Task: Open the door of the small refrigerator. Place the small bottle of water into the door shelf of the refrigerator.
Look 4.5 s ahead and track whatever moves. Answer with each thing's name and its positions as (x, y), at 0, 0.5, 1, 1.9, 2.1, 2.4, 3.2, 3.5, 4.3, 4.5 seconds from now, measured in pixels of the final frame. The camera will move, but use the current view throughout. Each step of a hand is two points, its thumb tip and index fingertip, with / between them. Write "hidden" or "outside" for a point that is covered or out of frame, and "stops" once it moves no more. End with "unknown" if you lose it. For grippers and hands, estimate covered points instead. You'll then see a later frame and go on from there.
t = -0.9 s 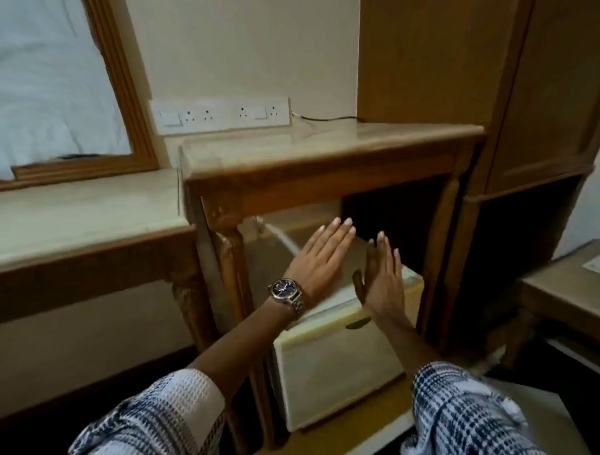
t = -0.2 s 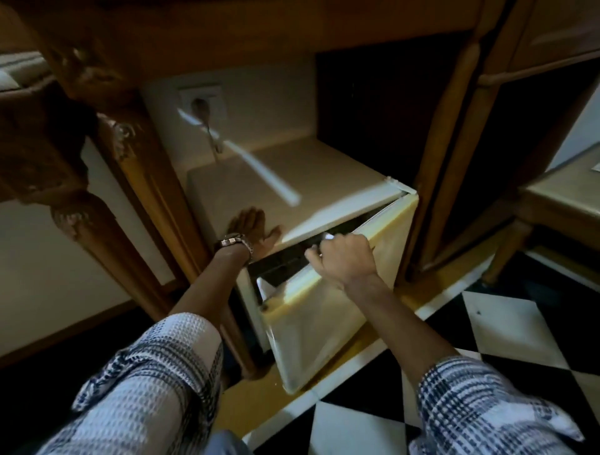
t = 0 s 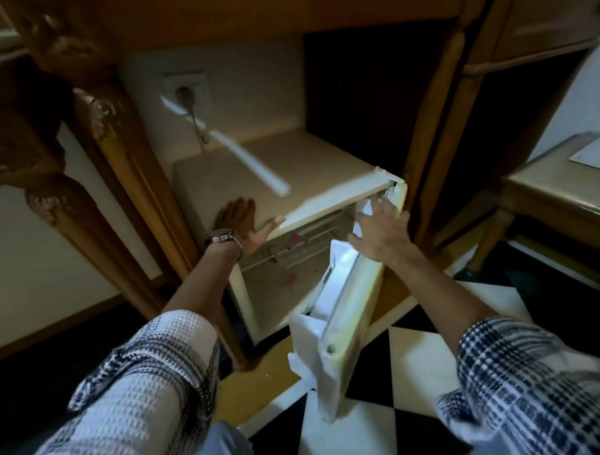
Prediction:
small refrigerator door: (349, 305) (445, 319) (462, 303) stops
small pink-capped water bottle: hidden (388, 315) (388, 305) (392, 272) (379, 273) (387, 268) (380, 266) stops
small pink-capped water bottle: (286, 240) (286, 240) (286, 240) (286, 240) (286, 240) (286, 240) (279, 246) (276, 248) (376, 286) (389, 293)
left hand: (278, 218)/(253, 199) (281, 225)/(276, 203) stops
right hand: (353, 234)/(368, 223) (413, 238)/(434, 209) (397, 305)/(394, 294) (383, 284)/(402, 277) (370, 280)/(392, 275) (373, 281)/(393, 281) (270, 240)/(284, 223) (263, 254)/(280, 230) (371, 284)/(388, 272) (385, 293)/(405, 282)

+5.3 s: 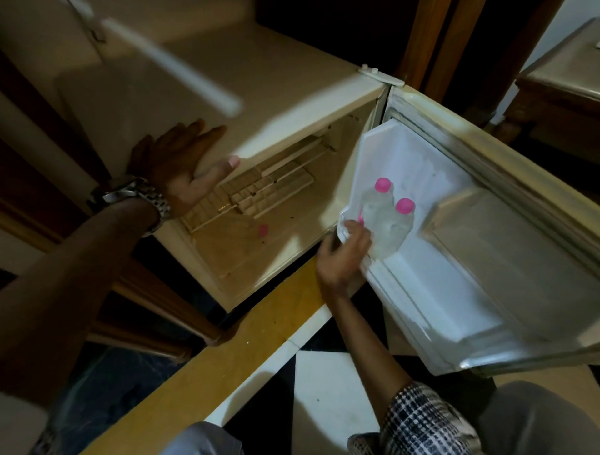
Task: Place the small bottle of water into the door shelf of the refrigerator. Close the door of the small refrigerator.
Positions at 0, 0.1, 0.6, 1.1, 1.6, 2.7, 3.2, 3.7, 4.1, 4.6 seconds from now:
small refrigerator door: (478, 244) (478, 244) (478, 244) (478, 244) (478, 244) (478, 244) (478, 244) (481, 237) (421, 253) (327, 245)
small pink-capped water bottle: (240, 228) (240, 228) (239, 241) (250, 228) (303, 244) (422, 248) (429, 253) (429, 253) hidden hidden
right hand: (341, 231)/(353, 225) (282, 231)/(293, 221) (240, 248)/(260, 237) (233, 222)/(269, 221) (288, 246)/(320, 226) (405, 252)/(432, 256) (423, 162)/(439, 147) (438, 105)/(452, 112) (394, 110)/(408, 93) (327, 105)/(343, 73)

